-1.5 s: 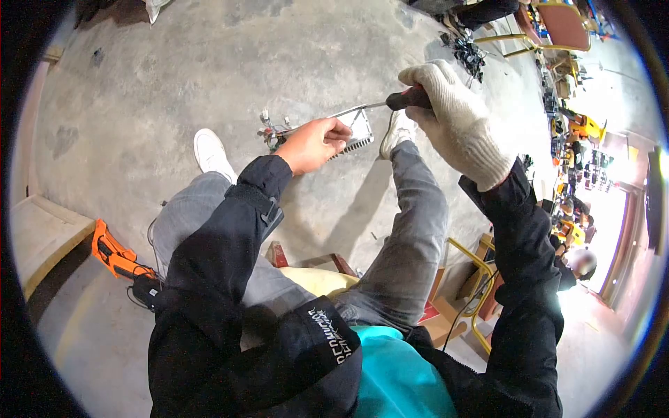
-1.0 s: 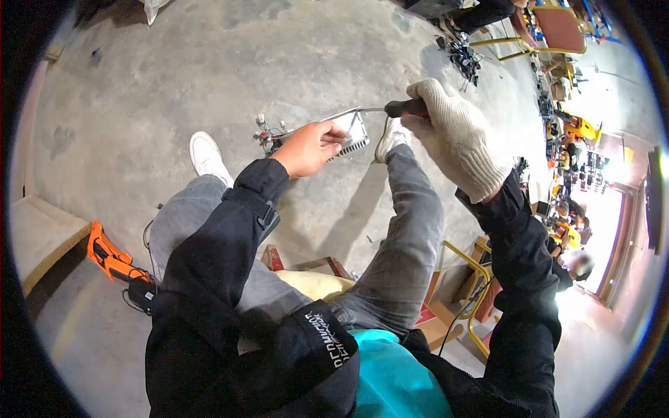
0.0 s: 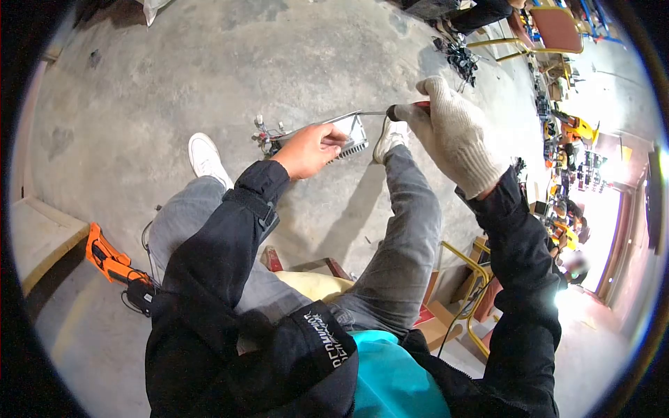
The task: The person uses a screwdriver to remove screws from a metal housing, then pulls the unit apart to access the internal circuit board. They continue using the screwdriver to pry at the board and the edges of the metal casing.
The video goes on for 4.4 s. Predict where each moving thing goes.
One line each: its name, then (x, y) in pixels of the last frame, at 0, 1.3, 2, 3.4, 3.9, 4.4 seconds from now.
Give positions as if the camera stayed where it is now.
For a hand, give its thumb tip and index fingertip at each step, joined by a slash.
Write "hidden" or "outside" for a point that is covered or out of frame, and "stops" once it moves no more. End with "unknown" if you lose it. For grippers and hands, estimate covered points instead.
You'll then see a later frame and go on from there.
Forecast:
right hand: (414, 117)/(421, 95) (406, 119)/(411, 101) (414, 117)/(397, 101) (419, 114)/(415, 97) (421, 115)/(426, 98) (422, 117)/(425, 96)

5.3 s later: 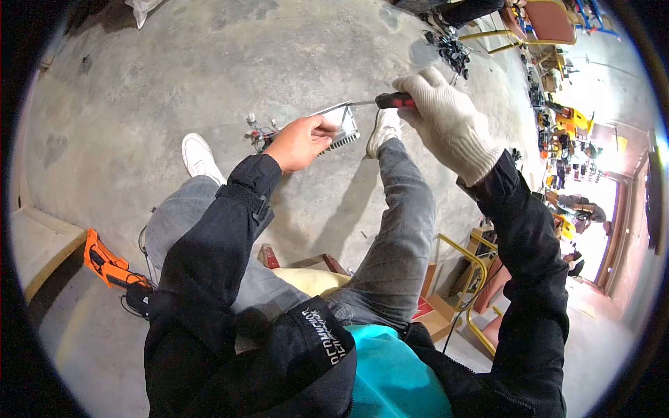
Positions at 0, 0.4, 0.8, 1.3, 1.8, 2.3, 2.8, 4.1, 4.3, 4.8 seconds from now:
black and red screwdriver: (386, 100) (383, 101) (389, 97) (387, 101) (381, 104) (384, 98) (389, 104) (418, 133) (382, 152) (361, 124)
left hand: (328, 141)/(334, 131) (328, 142)/(334, 132) (330, 143)/(336, 134) (327, 143)/(334, 132) (326, 143)/(334, 133) (326, 143)/(334, 132) (323, 141)/(331, 131) (321, 144)/(328, 133) (319, 149)/(327, 135) (324, 156)/(326, 150)
right hand: (404, 112)/(399, 94) (412, 109)/(395, 93) (403, 97)/(412, 79) (411, 111)/(402, 96) (415, 117)/(393, 99) (400, 99)/(405, 85) (416, 115)/(402, 97) (431, 157)/(419, 154) (387, 171)/(377, 162) (348, 135)/(364, 144)

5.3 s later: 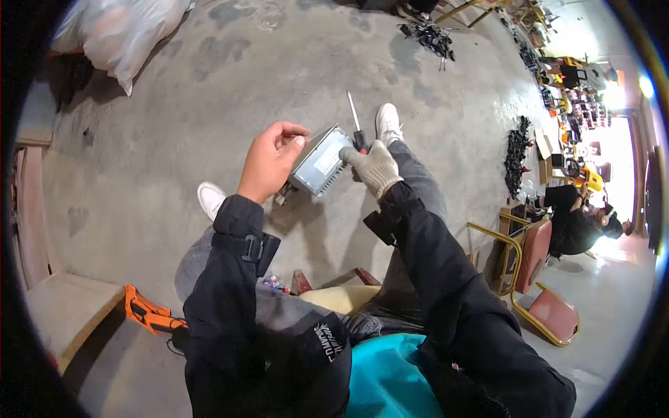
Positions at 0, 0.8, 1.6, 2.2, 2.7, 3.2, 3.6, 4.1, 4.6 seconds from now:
black and red screwdriver: (359, 136) (357, 137) (323, 229) (287, 218) (285, 213) (314, 223) (356, 235) (361, 197) (352, 190)
left hand: (305, 142)/(308, 135) (298, 161)/(304, 155) (293, 155)/(301, 151) (291, 155)/(298, 151) (296, 153)/(302, 153) (289, 153)/(297, 150) (292, 155)/(300, 153) (297, 160)/(301, 154) (300, 163)/(299, 152)
right hand: (344, 152)/(361, 158) (342, 153)/(353, 165) (323, 230)/(327, 240) (286, 222)/(291, 226) (280, 217)/(290, 220) (315, 227)/(320, 230) (365, 247)/(368, 243) (371, 211)/(368, 207) (360, 203)/(358, 201)

